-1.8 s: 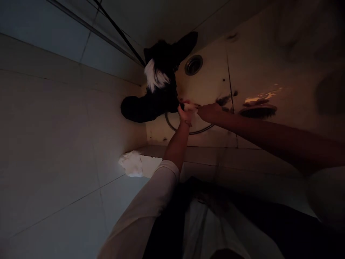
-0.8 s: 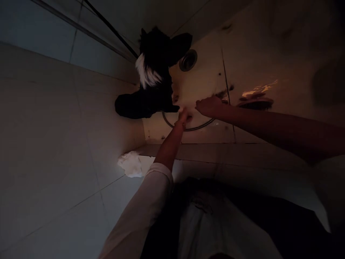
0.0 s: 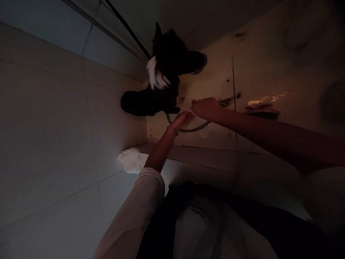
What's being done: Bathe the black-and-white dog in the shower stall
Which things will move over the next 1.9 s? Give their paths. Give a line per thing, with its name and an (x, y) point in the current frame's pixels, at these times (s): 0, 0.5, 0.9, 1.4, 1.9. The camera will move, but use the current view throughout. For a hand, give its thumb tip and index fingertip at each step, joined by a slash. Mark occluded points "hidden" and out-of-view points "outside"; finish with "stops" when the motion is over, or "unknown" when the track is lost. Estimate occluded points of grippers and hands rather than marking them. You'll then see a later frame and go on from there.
handheld shower head with metal hose: (196, 106) (182, 106) (174, 101) (180, 106) (175, 110)
left hand: (188, 111)/(193, 113) (176, 114)/(181, 113) (162, 122)/(167, 122) (162, 124)/(159, 127) unknown
right hand: (193, 104)/(197, 102) (179, 106)/(186, 102) (171, 105)/(174, 97) (176, 111)/(181, 104) (174, 112)/(178, 106)

